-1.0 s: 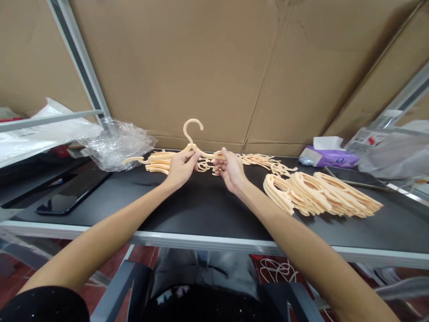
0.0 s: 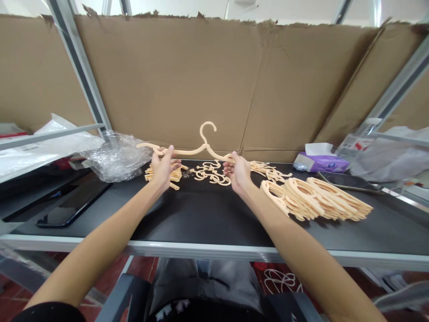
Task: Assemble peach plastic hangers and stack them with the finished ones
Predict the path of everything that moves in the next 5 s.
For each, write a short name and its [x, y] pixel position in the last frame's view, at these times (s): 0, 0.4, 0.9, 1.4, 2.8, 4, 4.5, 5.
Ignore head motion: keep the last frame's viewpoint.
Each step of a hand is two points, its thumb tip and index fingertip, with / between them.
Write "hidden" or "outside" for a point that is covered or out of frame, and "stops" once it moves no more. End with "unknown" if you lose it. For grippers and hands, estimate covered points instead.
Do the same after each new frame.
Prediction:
peach folding plastic hanger: [206, 146] [206, 147] [205, 150] [201, 155] [197, 181] [206, 197] [207, 195] [209, 194]
left hand: [173, 146]/[167, 149] [183, 154]/[178, 149] [190, 161]/[188, 158] [176, 151]/[173, 152] [202, 167]/[200, 169] [208, 209]/[214, 189] [208, 208]/[212, 183] [209, 207]/[214, 184]
right hand: [233, 153]/[229, 158] [235, 152]/[232, 157] [234, 153]/[231, 158] [228, 154]/[227, 158] [206, 166]/[207, 174] [215, 193]/[218, 193] [221, 192]/[229, 197] [207, 204]/[207, 183]

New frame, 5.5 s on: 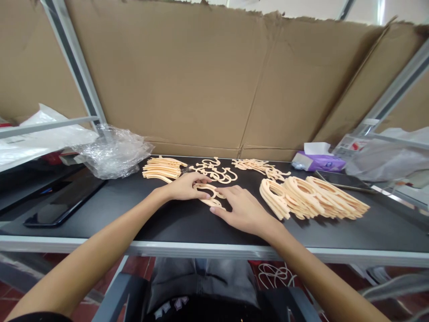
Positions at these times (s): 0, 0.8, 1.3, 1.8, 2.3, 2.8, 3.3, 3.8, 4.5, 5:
peach folding plastic hanger: [210, 194] [211, 195] [218, 199] [266, 197] [295, 193] [294, 191] [295, 188] [302, 190] stops
left hand: [210, 197]/[212, 184] [211, 196]/[211, 183] [212, 182]/[212, 178] [212, 183]/[211, 182] [211, 185]/[211, 183] [211, 186]/[212, 183] [211, 187]/[212, 182] [195, 182]/[206, 177] [197, 181]/[204, 177] [183, 173]/[193, 167]
right hand: [214, 208]/[213, 192] [214, 208]/[212, 193] [224, 211]/[223, 192] [273, 210]/[278, 190] [288, 197]/[300, 183] [282, 194]/[293, 185] [279, 197]/[289, 187] [233, 162]/[234, 157] unknown

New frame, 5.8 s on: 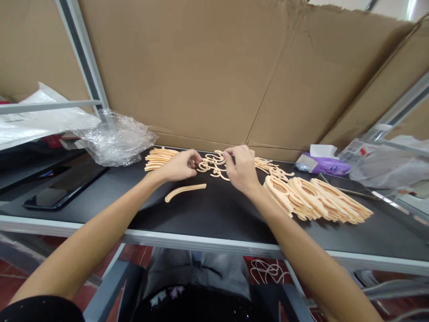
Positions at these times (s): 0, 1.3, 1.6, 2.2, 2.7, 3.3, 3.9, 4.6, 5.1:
peach plastic hanger hook: [202, 165] [196, 156] [197, 158] [196, 167] [198, 171] [204, 174] stops
curved peach hanger arm: [184, 189] [200, 190] [212, 185] [214, 181] [216, 180] [219, 178] stops
left hand: [197, 174]/[202, 163] [199, 170]/[198, 168] [199, 173]/[199, 171] [199, 177]/[199, 178] [201, 175]/[203, 174] [201, 172]/[206, 175] [205, 172]/[208, 171] [204, 172]/[207, 175] [203, 174]/[203, 181]
right hand: [226, 153]/[222, 158] [193, 194]/[195, 195] [207, 182]/[205, 185] [212, 178]/[208, 182] [213, 175]/[210, 180] [213, 174]/[211, 177] [215, 173]/[213, 177] [214, 173]/[214, 178] [213, 175]/[215, 180]

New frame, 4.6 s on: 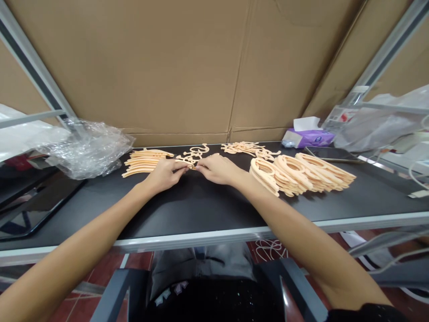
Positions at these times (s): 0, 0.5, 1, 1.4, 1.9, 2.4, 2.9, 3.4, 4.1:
peach plastic hanger hook: [190, 166] [191, 168] [191, 170] [191, 170] [191, 170] [191, 169] [184, 148] [185, 136] [188, 136]
curved peach hanger arm: [206, 169] [207, 170] [206, 173] [205, 174] [204, 174] [205, 173] [200, 170] [193, 166] [197, 165]
left hand: [187, 168]/[191, 170] [186, 170]/[188, 177] [184, 173]/[187, 180] [182, 173]/[185, 181] [182, 173]/[184, 180] [189, 173]/[190, 178] [189, 165]/[190, 170] [172, 156]/[176, 159] [165, 171]/[167, 174]
right hand: [198, 167]/[200, 172] [197, 169]/[202, 173] [199, 170]/[202, 174] [202, 172]/[201, 174] [202, 171]/[201, 175] [197, 169]/[201, 174] [194, 165]/[198, 172] [190, 165]/[190, 170] [193, 163]/[193, 168]

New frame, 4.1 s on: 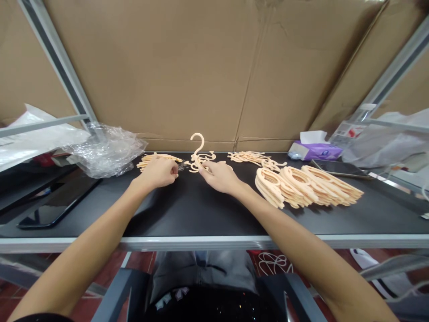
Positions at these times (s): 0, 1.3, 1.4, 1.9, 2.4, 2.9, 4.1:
peach plastic hanger hook: [198, 143] [182, 162] [179, 156] [168, 145] [173, 145] [176, 152] [172, 154]
curved peach hanger arm: [204, 171] [203, 184] [201, 179] [171, 168] [182, 172] [189, 179] [167, 186]
curved peach hanger arm: [160, 171] [187, 189] [187, 189] [191, 190] [198, 183] [205, 185] [209, 168]
left hand: [174, 175]/[175, 177] [197, 159]/[192, 169] [192, 154]/[189, 164] [184, 145]/[180, 165] [185, 148]/[181, 164] [188, 152]/[186, 158] [191, 162]/[187, 168]
right hand: [201, 169]/[201, 173] [197, 172]/[194, 174] [198, 167]/[196, 175] [192, 184]/[194, 189] [200, 185]/[196, 179] [207, 182]/[200, 188] [202, 170]/[202, 172]

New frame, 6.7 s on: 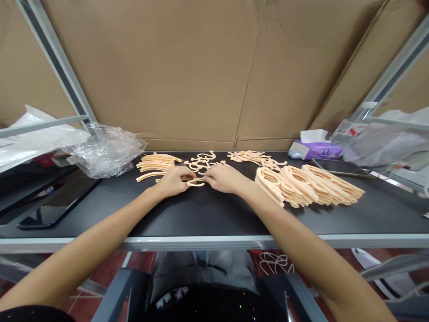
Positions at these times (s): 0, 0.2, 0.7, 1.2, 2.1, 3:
peach plastic hanger hook: [194, 182] [199, 181] [195, 177] [196, 174] [189, 175] [192, 181]

